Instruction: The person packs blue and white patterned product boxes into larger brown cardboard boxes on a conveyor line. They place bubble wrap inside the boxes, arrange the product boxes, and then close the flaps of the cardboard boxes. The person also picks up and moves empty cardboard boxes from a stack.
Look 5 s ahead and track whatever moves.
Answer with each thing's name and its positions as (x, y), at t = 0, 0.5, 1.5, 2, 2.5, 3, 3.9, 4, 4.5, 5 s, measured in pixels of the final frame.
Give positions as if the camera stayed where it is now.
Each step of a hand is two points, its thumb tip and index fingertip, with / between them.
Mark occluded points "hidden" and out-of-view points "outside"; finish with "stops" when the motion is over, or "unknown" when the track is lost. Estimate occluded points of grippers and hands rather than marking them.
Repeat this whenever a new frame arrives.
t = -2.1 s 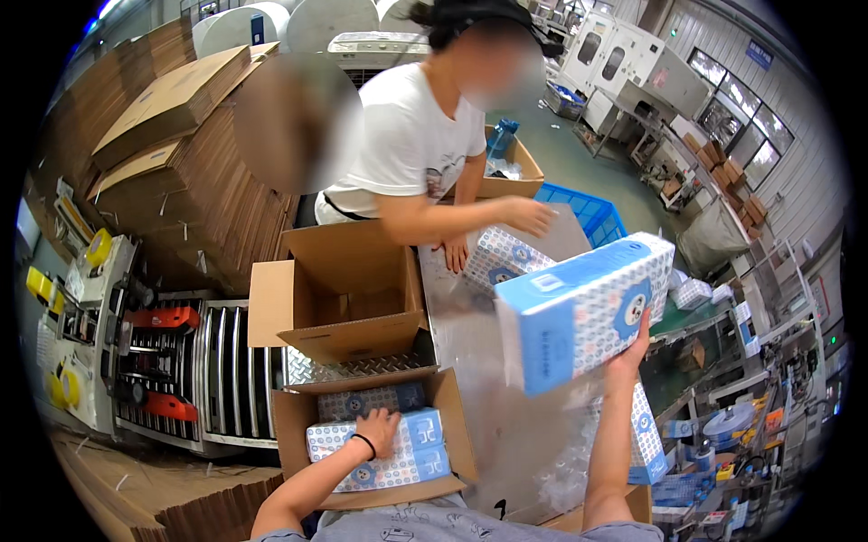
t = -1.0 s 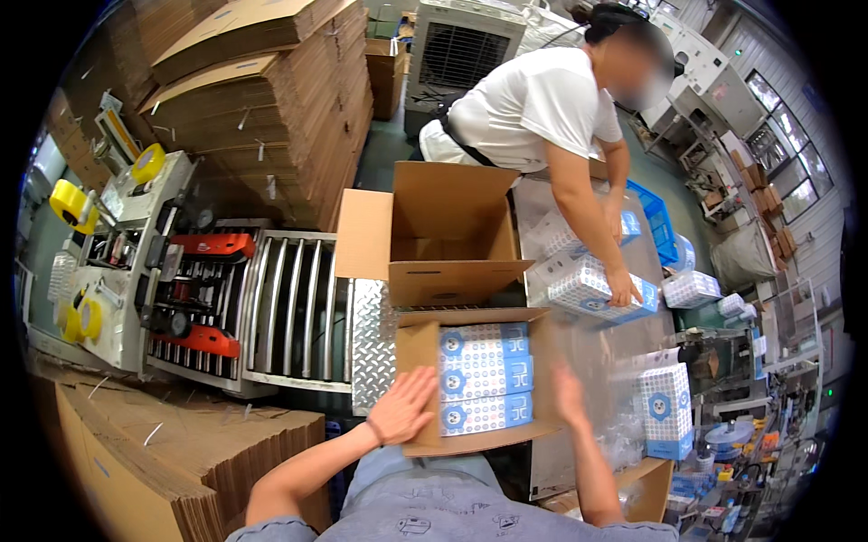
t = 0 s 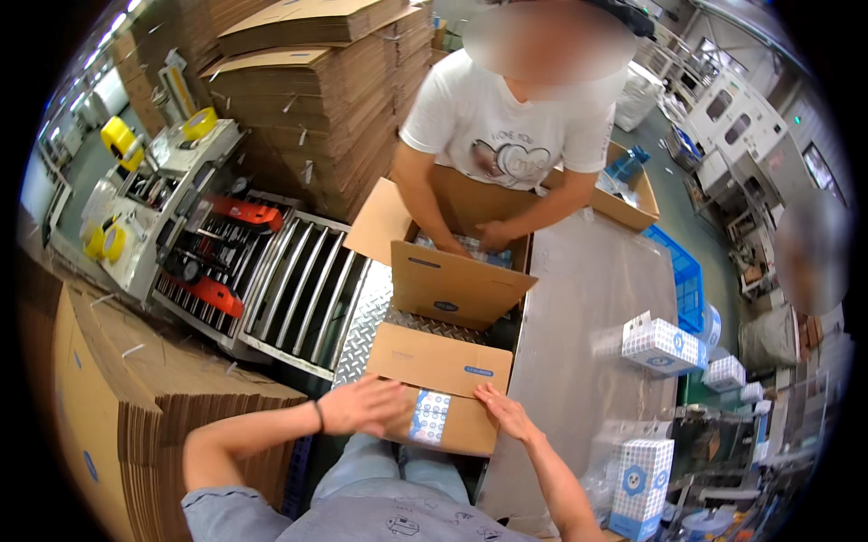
brown cardboard box: (437, 389) (395, 384) (218, 221) (200, 239) (200, 239) hidden hidden hidden hidden hidden
brown cardboard box: (88, 420) (88, 420) (88, 420) (88, 420) (88, 420) (75, 435) (359, 342) (374, 365) (408, 351) (436, 381)
left hand: (381, 430)/(405, 406) (368, 346)/(375, 330) (243, 245)/(233, 221) (320, 299)/(327, 298) (157, 384)/(133, 351) (67, 373)/(59, 366) (257, 218)/(225, 198) (331, 273)/(283, 257) (307, 339)/(315, 296) (414, 448)/(424, 421)
right hand: (490, 401)/(482, 388) (478, 405)/(484, 394) (287, 242)/(303, 234) (395, 344)/(400, 340) (439, 424)/(441, 418) (446, 411)/(447, 398) (448, 402)/(461, 393) (436, 403)/(451, 395) (503, 393)/(517, 391) (481, 388)/(479, 355)

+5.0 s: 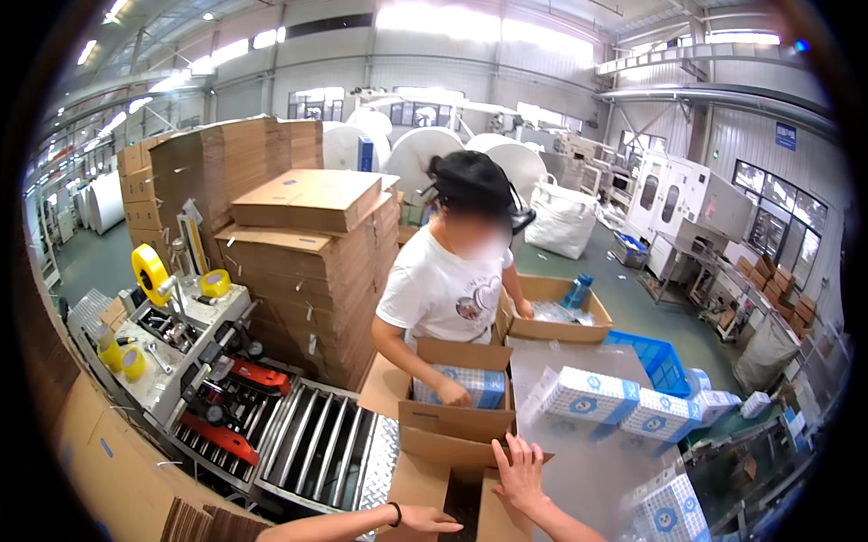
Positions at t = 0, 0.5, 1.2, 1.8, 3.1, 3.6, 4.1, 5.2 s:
brown cardboard box: (461, 491) (447, 496) (428, 501) (438, 501) (461, 514) (456, 505) stops
blue and white tissue pack: hidden hidden hidden hidden (622, 417) (568, 467) (595, 403) outside
blue and white tissue pack: hidden hidden hidden hidden (673, 407) (673, 407) (639, 446) (446, 520)
left hand: (455, 540)/(457, 525) (434, 500)/(447, 471) (327, 486)/(337, 499) (358, 478)/(363, 472) (428, 457)/(426, 448) (559, 480)/(586, 456) (567, 419)/(564, 382) outside
right hand: (499, 484)/(492, 455) (552, 464)/(528, 466) (404, 527)/(417, 497) (500, 518)/(504, 503) (620, 433)/(654, 426) (616, 455)/(619, 430) (597, 451)/(611, 416) (451, 527)/(438, 514)

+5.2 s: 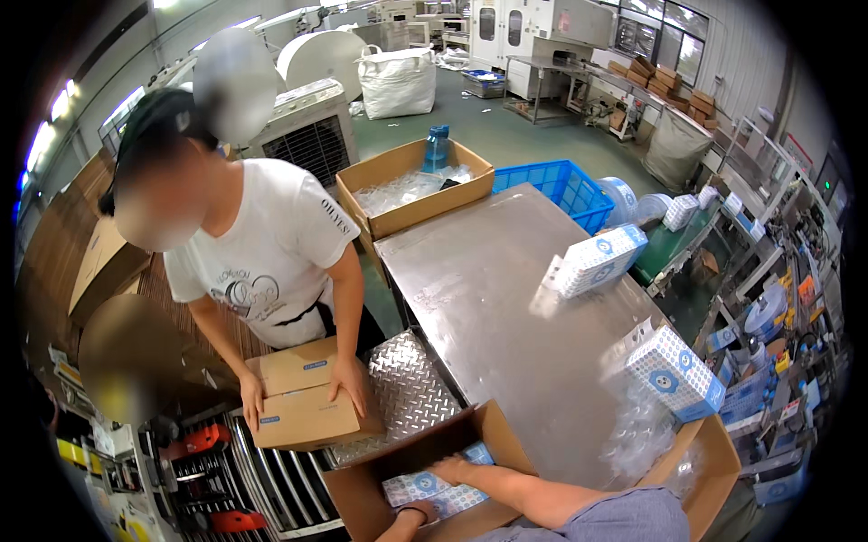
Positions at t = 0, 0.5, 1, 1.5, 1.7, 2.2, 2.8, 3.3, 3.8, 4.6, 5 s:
blue and white tissue pack: (597, 260) (577, 264) (542, 322) (522, 315) (518, 340) (424, 499) (451, 517) stops
blue and white tissue pack: (681, 211) (681, 211) (681, 211) (616, 248) (577, 273) (559, 324) (410, 459) stops
left hand: (437, 511)/(430, 510) (452, 482)/(446, 474) (514, 383)/(506, 340) (500, 343)/(510, 299) (455, 388)/(420, 352) (434, 509)/(423, 481) (433, 495)/(420, 482) (397, 478)/(391, 467) (402, 473)/(403, 467) (439, 499)/(432, 490) (456, 503)/(446, 487)
right hand: (445, 477)/(425, 470) (559, 293)/(555, 262) (515, 342)/(509, 310) (601, 253)/(590, 227) (539, 303)/(530, 258) (592, 331)/(574, 319) (414, 462)/(389, 460) (437, 442)/(428, 433) (627, 402)/(629, 386) (500, 450)/(491, 431) (638, 416)/(639, 408)

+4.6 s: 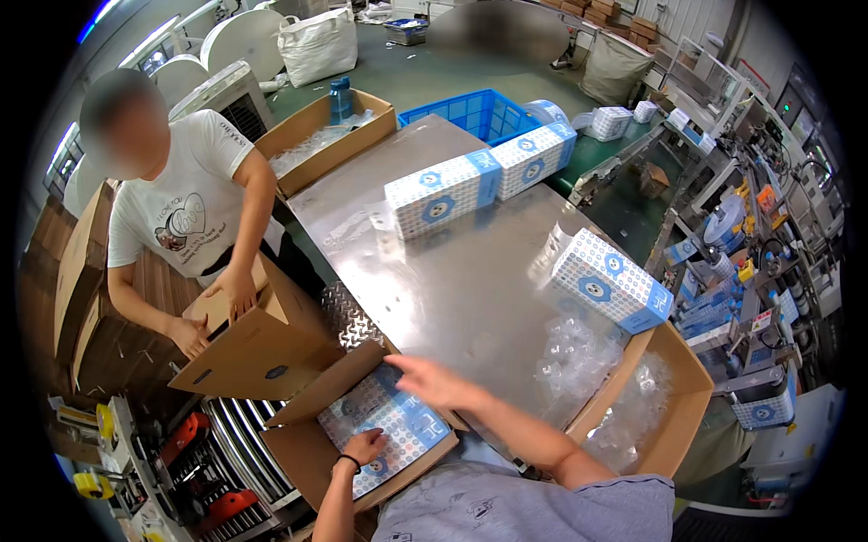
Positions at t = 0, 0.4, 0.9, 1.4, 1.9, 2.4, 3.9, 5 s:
blue and white tissue pack: (532, 157) (532, 157) (532, 157) (532, 157) (532, 157) (460, 188) (298, 459) hidden
blue and white tissue pack: (609, 123) (609, 123) (609, 123) (609, 123) (609, 123) (609, 123) (272, 431) hidden
small clear plastic wrap piece: hidden (579, 333) (603, 324) (395, 391) (397, 416) hidden hidden hidden
left hand: (385, 438)/(380, 430) (401, 440)/(393, 426) (401, 414)/(394, 395) (387, 390)/(391, 385) (395, 417)/(395, 414) (460, 297)/(443, 242) (375, 461)/(362, 425) (392, 430)/(385, 407)
right hand: (412, 376)/(402, 358) (584, 333)/(584, 325) (604, 317)/(605, 313) (421, 385)/(415, 378) (526, 244)/(522, 219) (483, 263)/(459, 235) (360, 407)/(322, 402) (422, 401)/(395, 396)

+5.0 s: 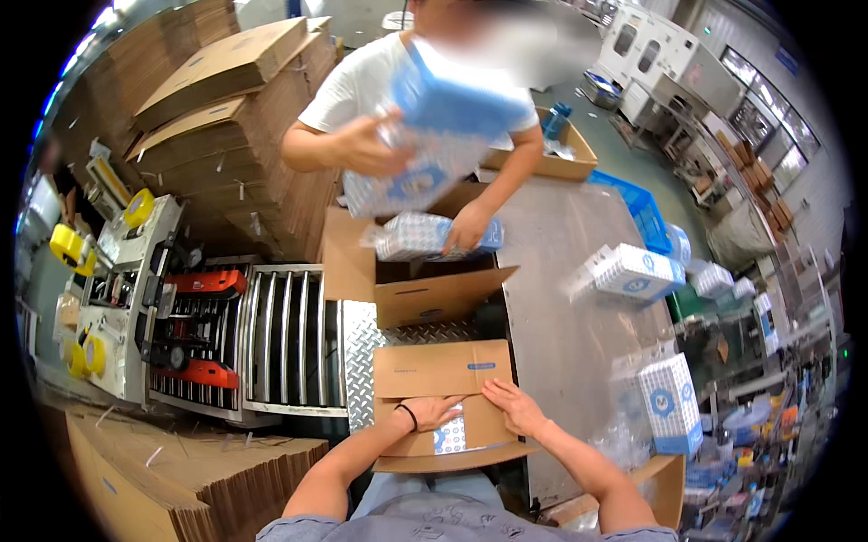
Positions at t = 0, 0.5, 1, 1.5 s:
brown cardboard box: (445, 404) (438, 397) (376, 391) (251, 313)
left hand: (459, 419)/(463, 397) (402, 388)/(398, 366) (333, 351)/(338, 333) (249, 307)/(238, 285)
right hand: (504, 411)/(486, 393) (500, 396)/(491, 383) (444, 400)/(461, 387) (307, 303)/(321, 295)

